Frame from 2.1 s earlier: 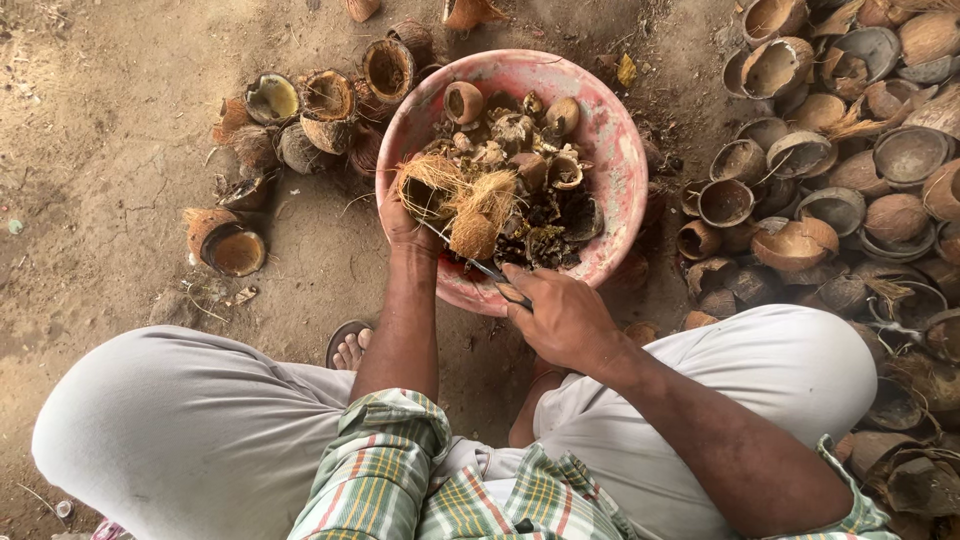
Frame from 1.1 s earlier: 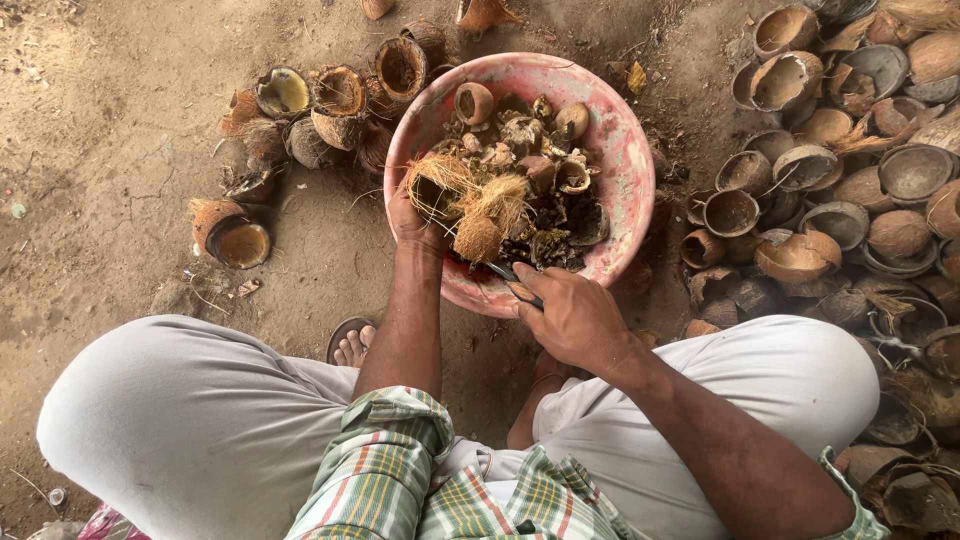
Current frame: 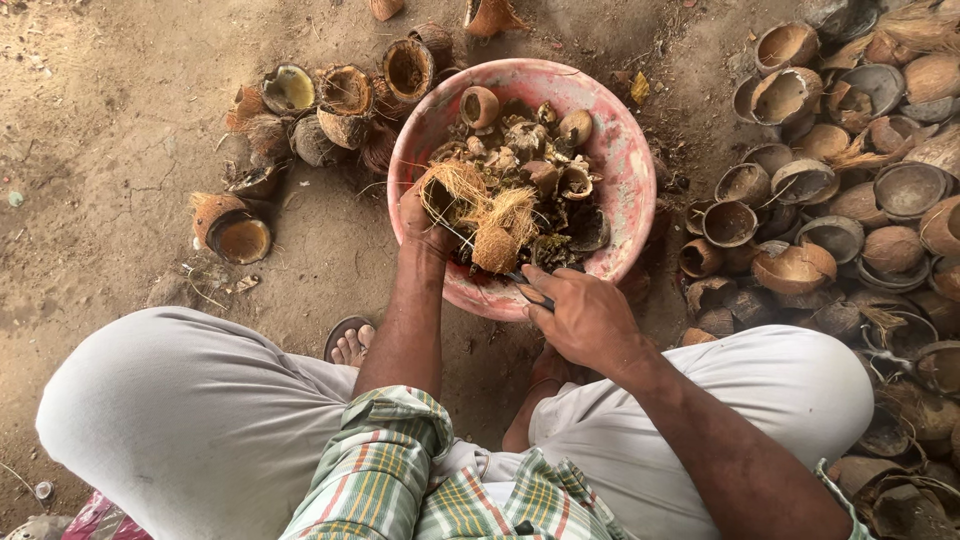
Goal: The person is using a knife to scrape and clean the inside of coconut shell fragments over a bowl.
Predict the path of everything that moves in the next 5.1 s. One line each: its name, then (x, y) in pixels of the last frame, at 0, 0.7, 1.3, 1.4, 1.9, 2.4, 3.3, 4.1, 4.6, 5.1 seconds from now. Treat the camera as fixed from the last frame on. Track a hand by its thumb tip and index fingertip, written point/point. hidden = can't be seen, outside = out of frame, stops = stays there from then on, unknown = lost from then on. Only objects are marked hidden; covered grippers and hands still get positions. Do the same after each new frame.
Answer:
black-handled knife: (516, 279) (517, 285) (498, 259) (497, 254) (503, 259) (495, 260) (497, 263) (519, 246) (537, 166) (562, 161)
hollow coconut shell with stringy fibers: (450, 193) (457, 192) (468, 184) (469, 182) (462, 172) (445, 180) (468, 192) (451, 175) (475, 190) (491, 181)
coconut shell fragment with fluffy husk: (501, 234) (500, 239) (522, 214) (532, 210) (528, 180) (513, 181) (515, 227) (512, 194) (521, 226) (531, 230)
left hand: (437, 167)/(450, 158) (445, 168)/(457, 161) (441, 174)/(453, 161) (437, 176)/(450, 164) (423, 179)/(435, 162) (410, 167)/(423, 148) (437, 175)/(453, 166) (424, 159)/(414, 141) (449, 161)/(463, 152) (469, 127)/(480, 142)
right hand: (529, 312)/(529, 266) (522, 312)/(527, 270) (514, 299)/(521, 260) (519, 300)/(523, 268) (512, 276)/(513, 255) (526, 311)/(529, 265) (514, 305)/(515, 274) (530, 285)/(542, 246) (542, 238)/(560, 210) (559, 252)/(578, 216)

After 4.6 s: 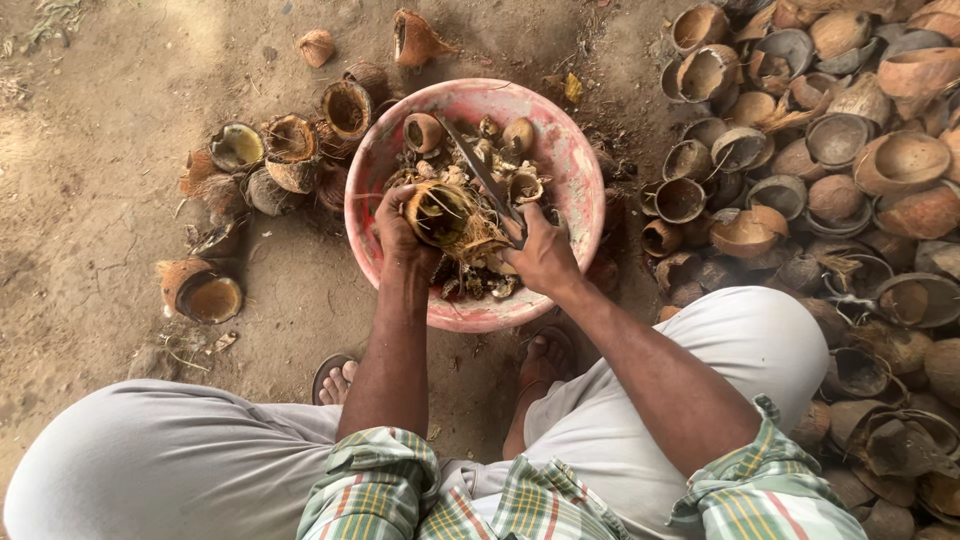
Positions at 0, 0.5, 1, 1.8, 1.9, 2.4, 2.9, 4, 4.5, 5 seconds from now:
black-handled knife: (490, 185) (513, 176) (505, 188) (580, 166) (576, 168) (551, 163) (543, 156) (539, 161) (622, 188) (631, 148)
hollow coconut shell with stringy fibers: (437, 214) (452, 205) (458, 204) (426, 175) (445, 184) (466, 187) (441, 193) (444, 191) (481, 191) (493, 194)
coconut shell fragment with fluffy husk: (485, 243) (494, 246) (502, 257) (519, 221) (514, 219) (509, 224) (488, 236) (495, 236) (562, 208) (558, 200)
left hand: (407, 191)/(420, 180) (422, 157)/(437, 169) (438, 178)/(444, 177) (395, 155)/(408, 149) (421, 163)/(429, 158) (480, 176)/(460, 164) (426, 172)/(425, 187) (421, 174)/(432, 169) (403, 175)/(414, 173) (499, 204)/(464, 168)
right hand: (506, 251)/(520, 223) (524, 262)/(537, 226) (526, 261)/(530, 225) (530, 233)/(552, 212) (532, 234)/(542, 203) (508, 233)/(530, 197) (506, 251)/(521, 223) (502, 248)/(520, 212) (573, 232)/(604, 206) (568, 207)/(573, 192)

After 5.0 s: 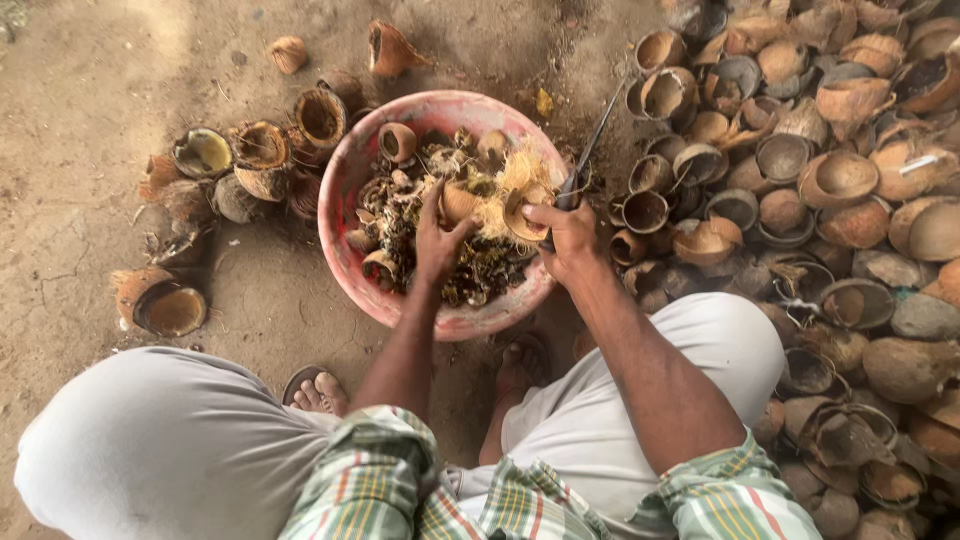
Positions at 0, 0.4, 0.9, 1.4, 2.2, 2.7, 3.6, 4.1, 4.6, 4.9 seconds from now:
black-handled knife: (585, 154) (563, 163) (574, 160) (614, 163) (626, 148) (548, 156) (497, 165) (448, 301) stops
hollow coconut shell with stringy fibers: (458, 202) (437, 187) (426, 195) (334, 147) (448, 170) (473, 181) (385, 205) (360, 227) (367, 233) (383, 235)
coconut shell fragment with fluffy husk: (523, 202) (504, 217) (519, 207) (555, 197) (710, 126) stops
left hand: (464, 212)/(428, 178) (449, 214)/(427, 169) (450, 217)/(424, 192) (359, 150)/(325, 166) (470, 202)/(411, 138) (422, 189)/(399, 172) (342, 189)/(374, 176) (312, 202)/(339, 176) (330, 204)/(330, 172) (359, 204)/(385, 195)
right hand: (532, 212)/(535, 198) (513, 232)/(527, 207) (523, 219)/(573, 196) (558, 221)/(600, 198) (588, 175)/(612, 153) (509, 204)/(516, 182) (499, 247)/(515, 237) (479, 337)/(477, 298) (469, 336)/(463, 300) (468, 336)/(466, 303)

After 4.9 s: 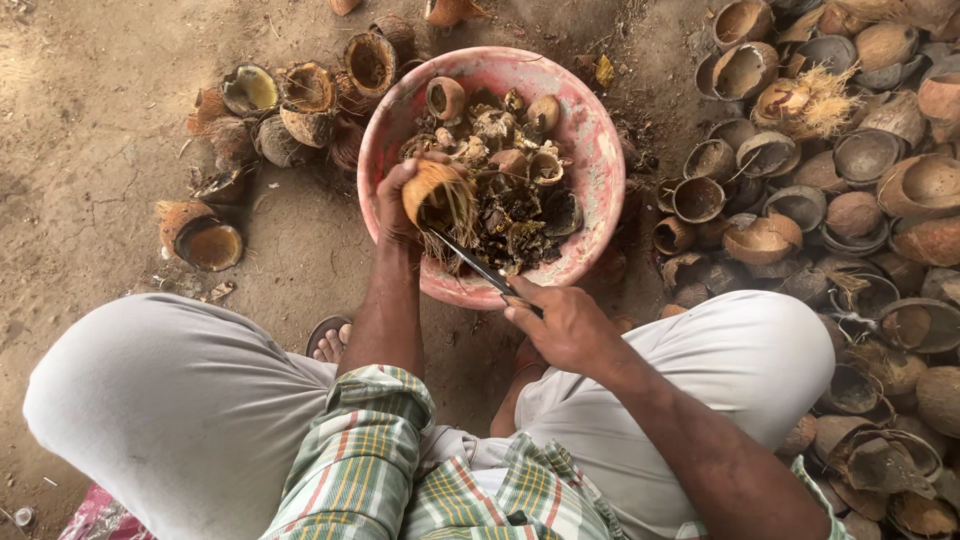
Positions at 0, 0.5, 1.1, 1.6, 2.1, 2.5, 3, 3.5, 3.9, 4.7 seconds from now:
black-handled knife: (486, 273) (491, 253) (477, 270) (483, 252) (480, 224) (476, 241) (470, 262) (460, 263) (464, 258) (466, 251)
hollow coconut shell with stringy fibers: (435, 195) (453, 182) (424, 185) (440, 178) (430, 164) (406, 155) (395, 177) (422, 188) stops
left hand: (414, 160)/(441, 154) (426, 158)/(450, 149) (396, 150)/(397, 115) (419, 145)/(436, 135) (403, 141)/(421, 137) (363, 126)/(393, 108) (356, 144)/(396, 133) (398, 160)/(421, 143) (410, 161)/(421, 152) (399, 155)/(399, 137)
right hand: (508, 311)/(511, 276) (494, 274)/(505, 247) (505, 302)/(499, 277) (492, 278)/(500, 249) (494, 263)/(499, 228) (486, 274)/(494, 239) (502, 272)/(474, 266) (480, 290)/(471, 267) (475, 278)/(478, 263) (475, 276)/(493, 289)

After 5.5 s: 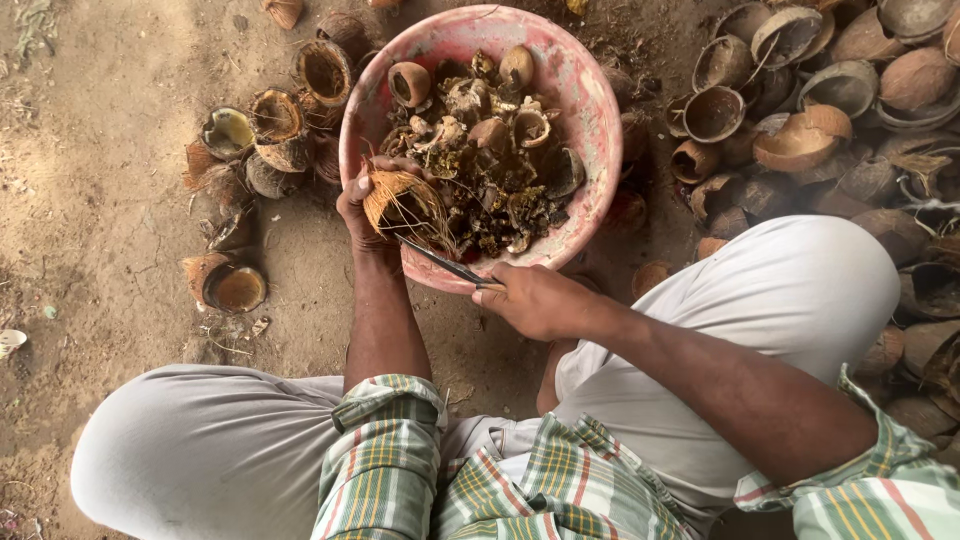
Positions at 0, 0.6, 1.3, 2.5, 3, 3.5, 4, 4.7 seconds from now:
black-handled knife: (454, 268) (473, 244) (483, 237) (488, 216) (477, 237) (460, 241) (480, 240) (487, 219)
hollow coconut shell with stringy fibers: (398, 202) (400, 191) (422, 182) (418, 145) (400, 177) (407, 176) (434, 179) (423, 173)
left hand: (372, 181)/(395, 163) (371, 169)/(385, 151) (399, 153)/(411, 143) (389, 130)/(386, 104) (359, 157)/(382, 139) (372, 160)/(382, 141) (409, 156)/(414, 147) (392, 178)/(405, 172)
right hand: (473, 297)/(496, 284) (485, 269)/(510, 262) (511, 256)/(526, 255) (500, 246)/(526, 234) (494, 261)/(519, 249) (478, 265)/(502, 267) (492, 264)/(519, 258) (499, 247)/(523, 250)

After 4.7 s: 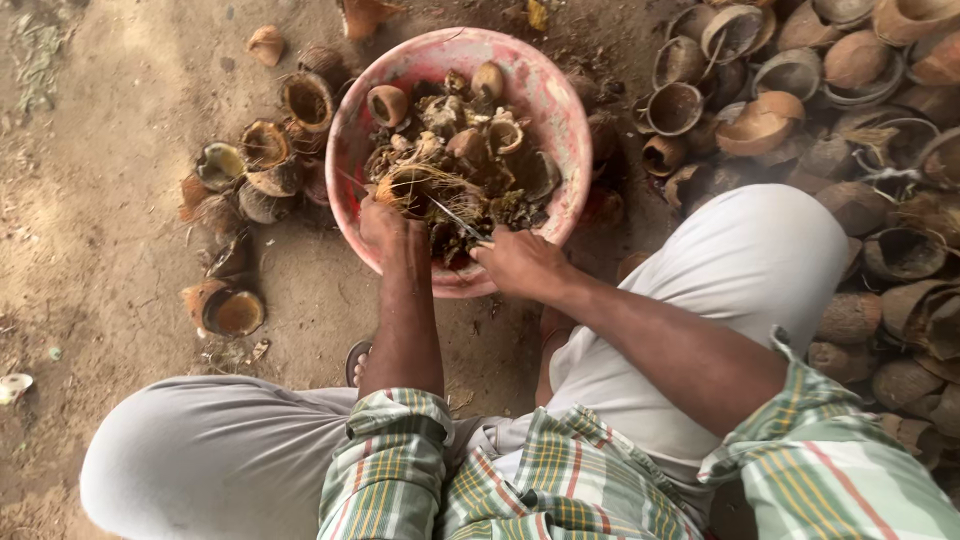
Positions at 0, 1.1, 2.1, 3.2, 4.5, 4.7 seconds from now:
black-handled knife: (468, 228) (477, 233) (480, 202) (475, 217) (457, 227) (471, 237)
left hand: (375, 196)/(387, 189) (388, 179)/(399, 166) (376, 191)/(387, 181) (370, 190)/(384, 180) (371, 185)/(386, 174) (376, 179)/(396, 172)
right hand: (480, 254)/(505, 256) (493, 254)/(516, 248) (506, 232)/(525, 211) (499, 245)/(523, 244) (497, 261)/(514, 244) (502, 266)/(515, 241)

